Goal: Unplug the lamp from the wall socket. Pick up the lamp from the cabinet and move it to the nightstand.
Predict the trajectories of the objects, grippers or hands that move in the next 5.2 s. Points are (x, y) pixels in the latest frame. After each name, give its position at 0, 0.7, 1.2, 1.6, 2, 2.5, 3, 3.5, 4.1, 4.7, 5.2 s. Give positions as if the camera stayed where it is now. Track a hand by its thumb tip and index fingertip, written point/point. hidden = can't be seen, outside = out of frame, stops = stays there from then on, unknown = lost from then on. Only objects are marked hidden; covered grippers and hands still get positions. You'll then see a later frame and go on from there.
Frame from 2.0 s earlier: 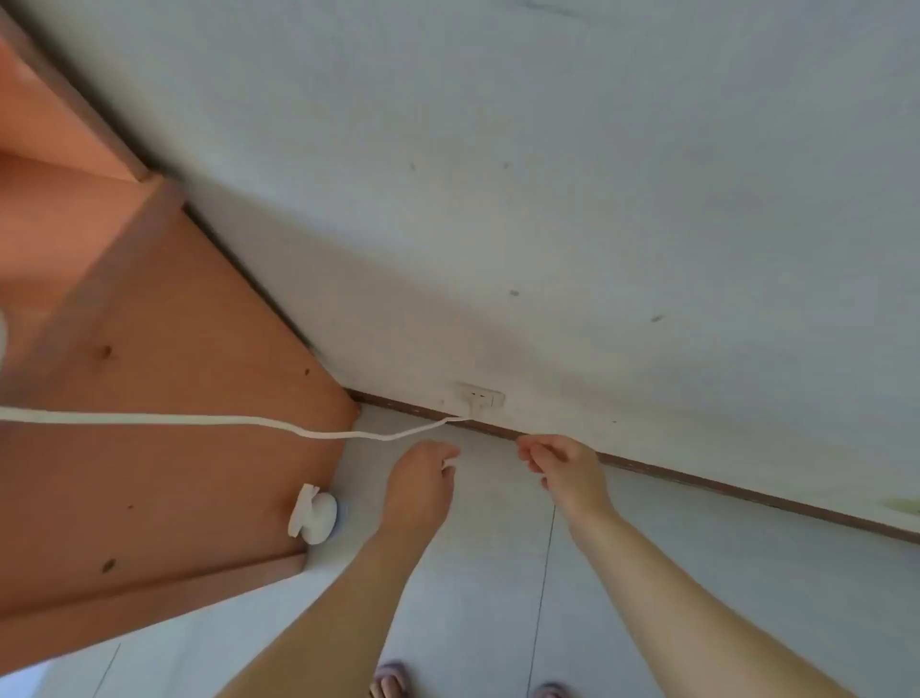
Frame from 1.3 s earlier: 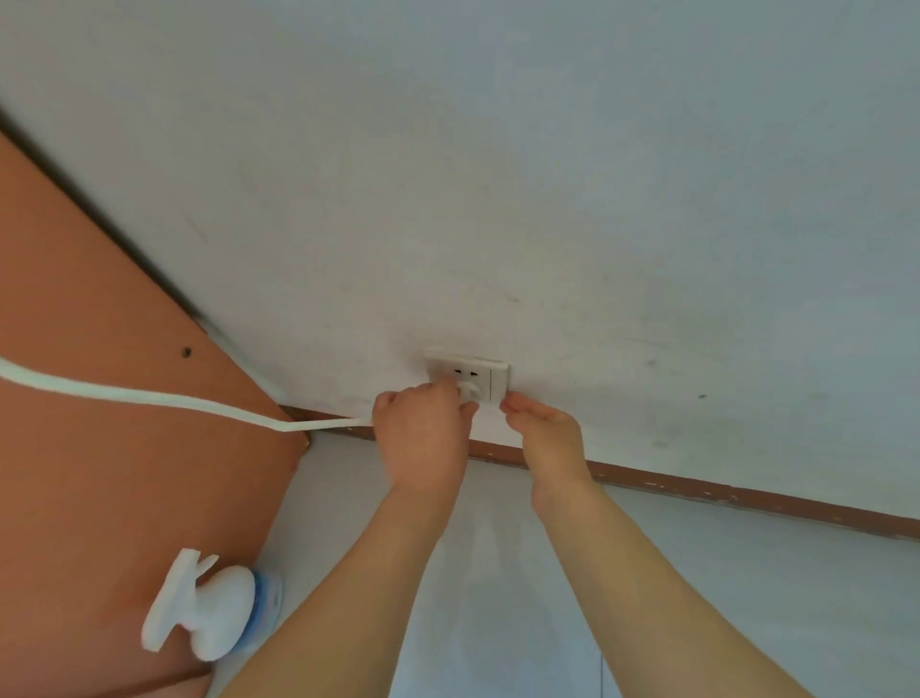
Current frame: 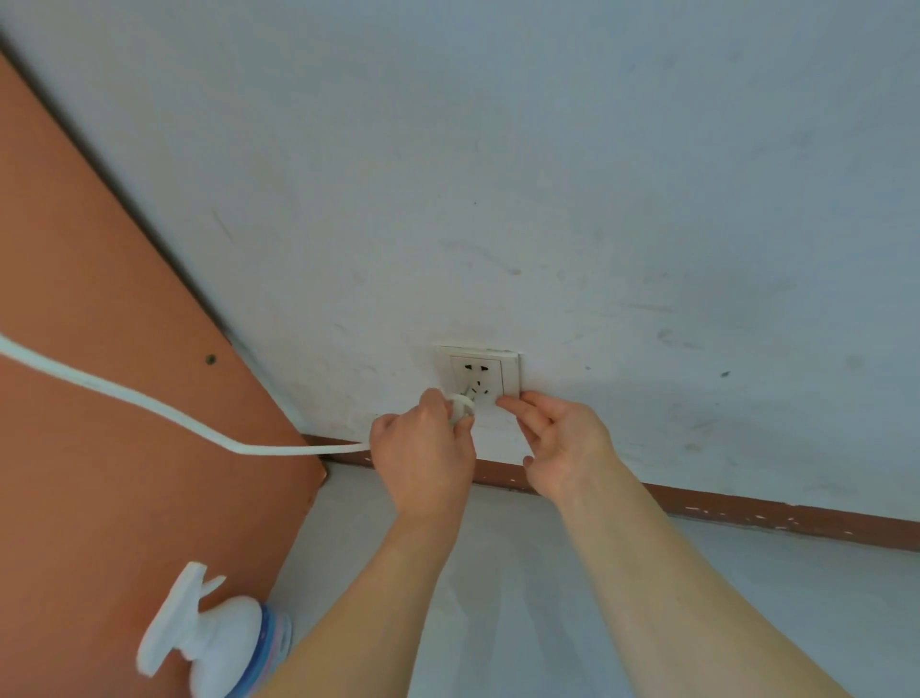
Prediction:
white lamp plug with cord: (460, 407) (424, 403) (157, 144) hidden hidden hidden hidden hidden hidden hidden hidden
left hand: (463, 416)/(447, 427) (435, 410)/(416, 411) (238, 273)/(204, 227) unknown
right hand: (532, 405)/(512, 396) (530, 428)/(506, 401) (341, 147)/(304, 129) unknown

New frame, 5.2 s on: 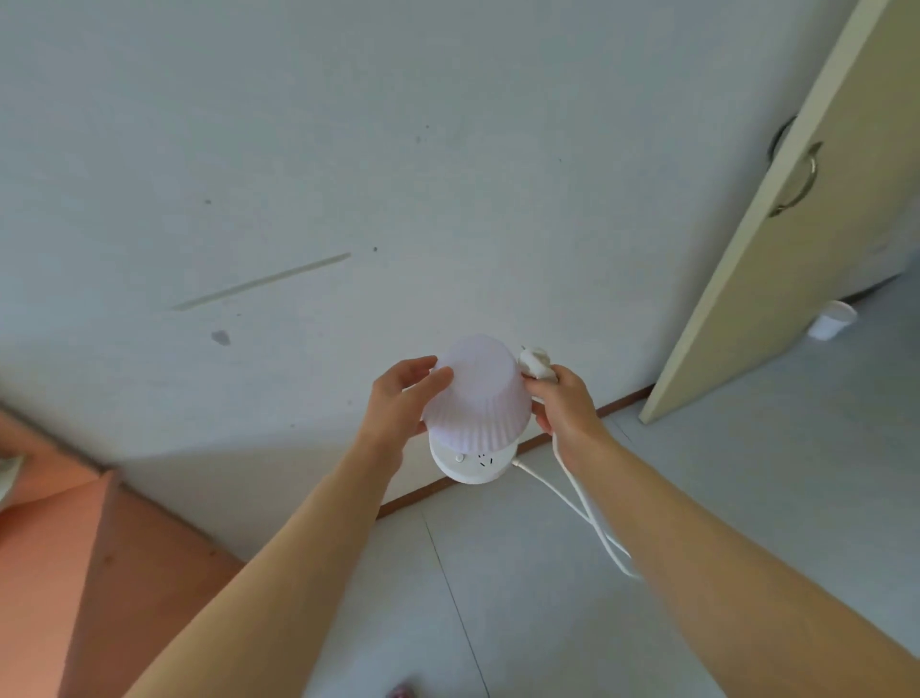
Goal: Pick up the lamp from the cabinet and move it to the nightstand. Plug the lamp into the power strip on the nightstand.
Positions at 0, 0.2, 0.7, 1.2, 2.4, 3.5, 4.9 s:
white table lamp with pleated shade: (476, 407) (547, 406) (721, 413) (901, 483) outside outside outside
white lamp plug with cord: (536, 363) (628, 369) (842, 393) outside outside outside outside
left hand: (447, 370)/(439, 357) (539, 360)/(527, 350) (742, 353)/(732, 343) outside outside outside outside
right hand: (523, 385)/(522, 381) (612, 390)/(615, 387) (812, 406)/(816, 404) outside outside outside outside

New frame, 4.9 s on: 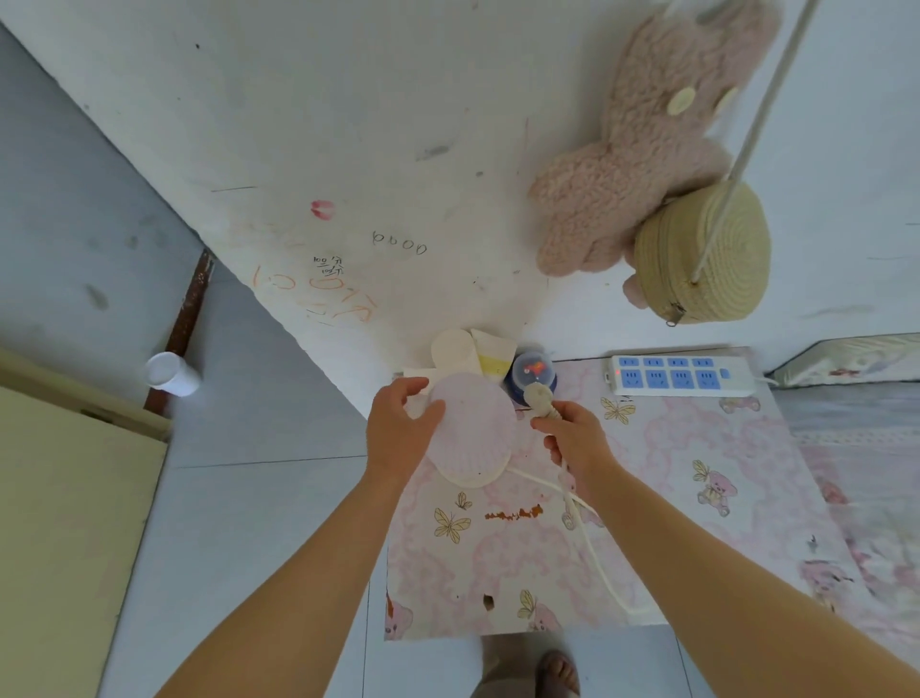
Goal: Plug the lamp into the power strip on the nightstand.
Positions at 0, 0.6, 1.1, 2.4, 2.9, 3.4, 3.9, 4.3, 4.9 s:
white lamp plug with cord: (539, 399) (612, 401) (677, 415) (708, 381) stops
left hand: (436, 400)/(427, 381) (607, 406)/(600, 407) (681, 396)/(675, 407) (720, 376)/(727, 379) (713, 375)/(727, 384) (724, 369)/(717, 376) (724, 375)/(712, 377) (727, 375)/(721, 374) (724, 377)/(710, 376)
right hand: (535, 421)/(534, 410) (624, 437)/(609, 411) (727, 459)/(699, 410) (779, 397)/(751, 371) (772, 403)/(742, 372) (768, 403)/(747, 374) (775, 402)/(752, 371) (773, 395)/(751, 373) (770, 389)/(751, 379)

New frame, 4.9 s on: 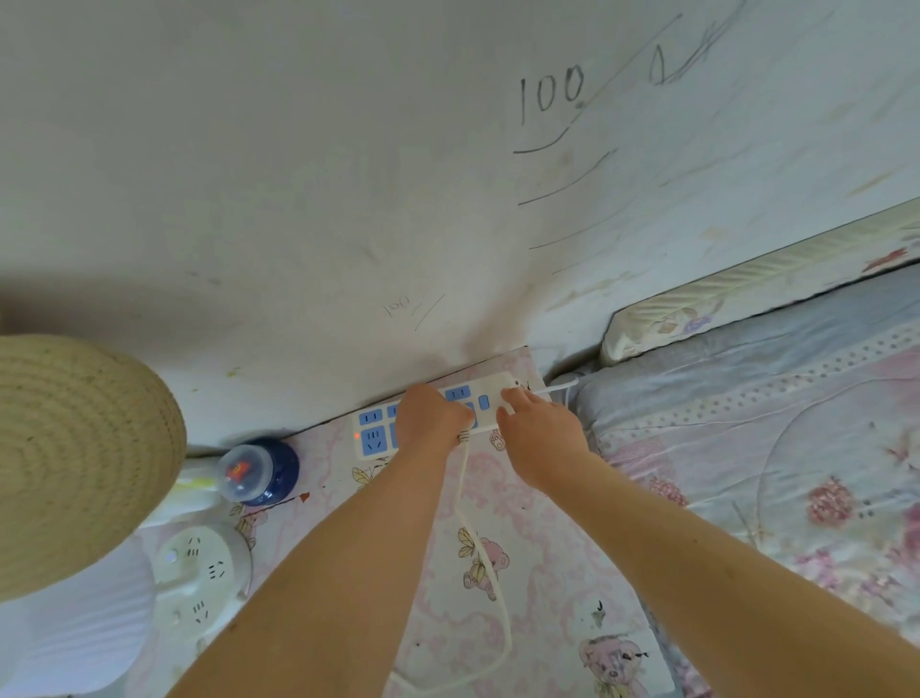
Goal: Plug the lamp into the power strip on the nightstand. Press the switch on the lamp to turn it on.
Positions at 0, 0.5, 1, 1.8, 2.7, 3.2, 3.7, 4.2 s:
left hand: (468, 418)/(457, 416) (468, 418)/(458, 425) (376, 522)/(398, 512) outside/(209, 660) (200, 680)/(162, 631) (208, 683)/(164, 627) (206, 697)/(171, 637) outside/(199, 658)
right hand: (514, 428)/(505, 410) (525, 449)/(499, 412) (461, 527)/(422, 508) (313, 696)/(302, 662) (301, 681)/(278, 626) (297, 683)/(278, 628) (298, 684)/(275, 632) (327, 685)/(300, 648)

